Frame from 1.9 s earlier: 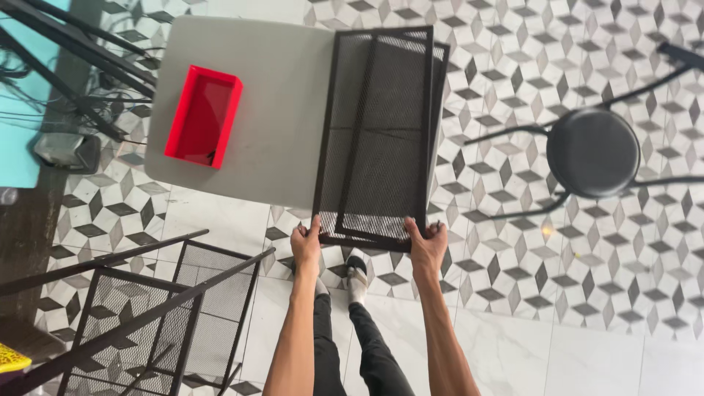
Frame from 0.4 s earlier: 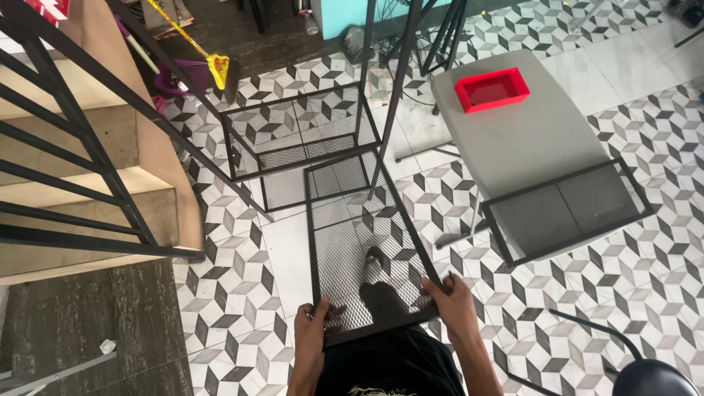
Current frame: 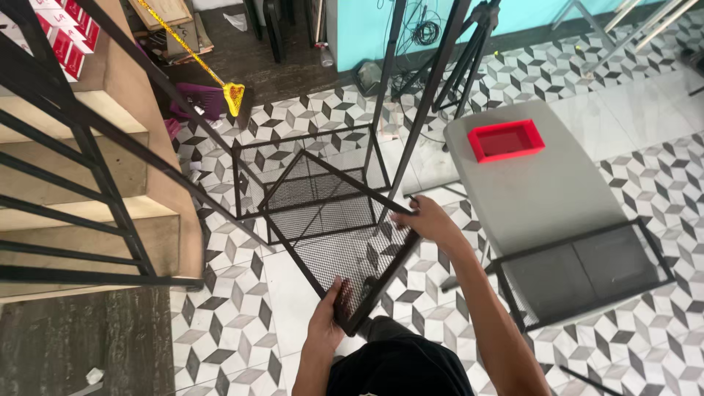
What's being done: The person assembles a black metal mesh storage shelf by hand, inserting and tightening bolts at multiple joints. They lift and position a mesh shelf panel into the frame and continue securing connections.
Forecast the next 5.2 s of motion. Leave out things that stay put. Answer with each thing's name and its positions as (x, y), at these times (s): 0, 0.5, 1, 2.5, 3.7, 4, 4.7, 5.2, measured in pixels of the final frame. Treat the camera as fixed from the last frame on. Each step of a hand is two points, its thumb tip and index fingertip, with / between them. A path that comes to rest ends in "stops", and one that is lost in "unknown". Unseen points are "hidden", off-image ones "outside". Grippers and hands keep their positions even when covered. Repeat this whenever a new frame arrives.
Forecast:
black mesh shelf panel: (336, 231) (304, 157) (298, 139) (315, 129) (288, 171) (288, 175) (291, 184) (283, 178)
black metal shelf frame: (308, 167) (308, 167) (308, 167) (307, 172) (280, 202) (282, 207) stops
left hand: (335, 281)/(346, 280) (323, 194)/(330, 192) (324, 167)/(341, 174) (325, 149)/(330, 150) (286, 190)/(291, 191) (277, 188)/(282, 189) (271, 218)/(286, 220) (358, 231)/(358, 225)
right hand: (391, 214)/(406, 209) (355, 181)/(368, 173) (355, 154)/(365, 154) (403, 105)/(413, 110) (348, 209)/(342, 214) (396, 182)/(383, 189) (321, 181)/(325, 184) (320, 176)/(309, 180)

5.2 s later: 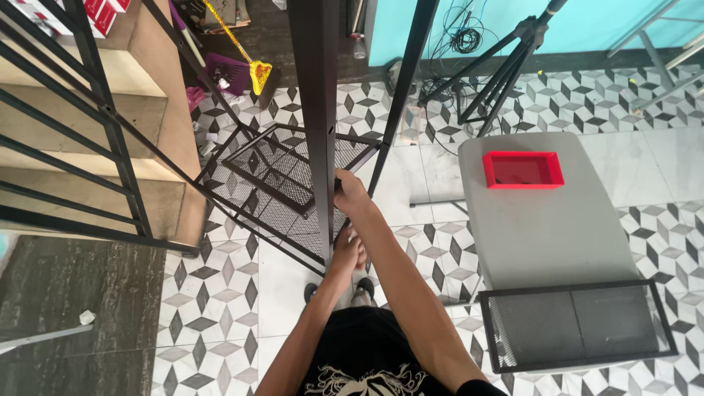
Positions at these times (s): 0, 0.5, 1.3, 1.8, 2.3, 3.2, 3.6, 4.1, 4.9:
black mesh shelf panel: (295, 165) (312, 163) (319, 172) (321, 177) (330, 155) (331, 147) stops
black metal shelf frame: (284, 189) (284, 189) (284, 189) (303, 201) (302, 188) (309, 178) stops
left hand: (360, 235)/(362, 229) (367, 172)/(370, 168) (364, 157)/(372, 158) (365, 153)/(380, 156) (365, 120)/(378, 119) (364, 119)/(374, 133) stops
right hand: (332, 170)/(321, 172) (342, 165)/(345, 161) (417, 152)/(427, 143) (405, 96)/(412, 97) (412, 98)/(403, 102) (404, 155)/(407, 155) (396, 154)/(398, 155) (394, 154)/(400, 158) (393, 160)/(400, 160)

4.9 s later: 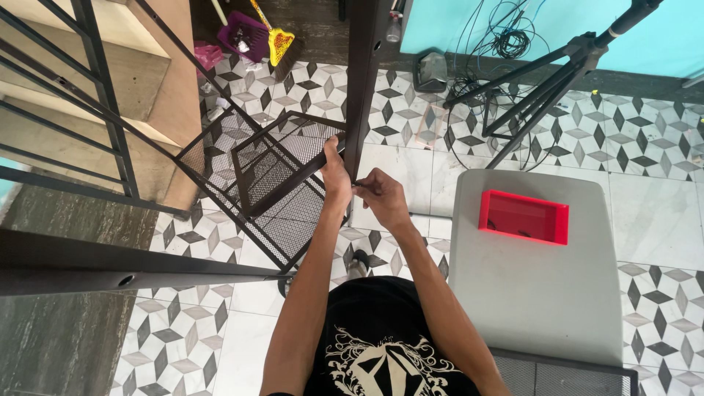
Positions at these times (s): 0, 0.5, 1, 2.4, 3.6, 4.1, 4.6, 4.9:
black mesh shelf panel: (286, 160) (285, 157) (284, 162) (273, 151) (244, 134) (247, 136) (239, 137) (234, 131)
left hand: (331, 138)/(345, 149) (331, 140)/(348, 148) (332, 142)/(346, 153) (328, 170)/(330, 172) (337, 173)/(333, 170) (338, 173)/(334, 176) stops
right hand: (356, 187)/(364, 189) (355, 185)/(361, 191) (352, 189)/(356, 173) (360, 181)/(366, 180) (372, 177)/(370, 180) (373, 174)/(367, 184) stops

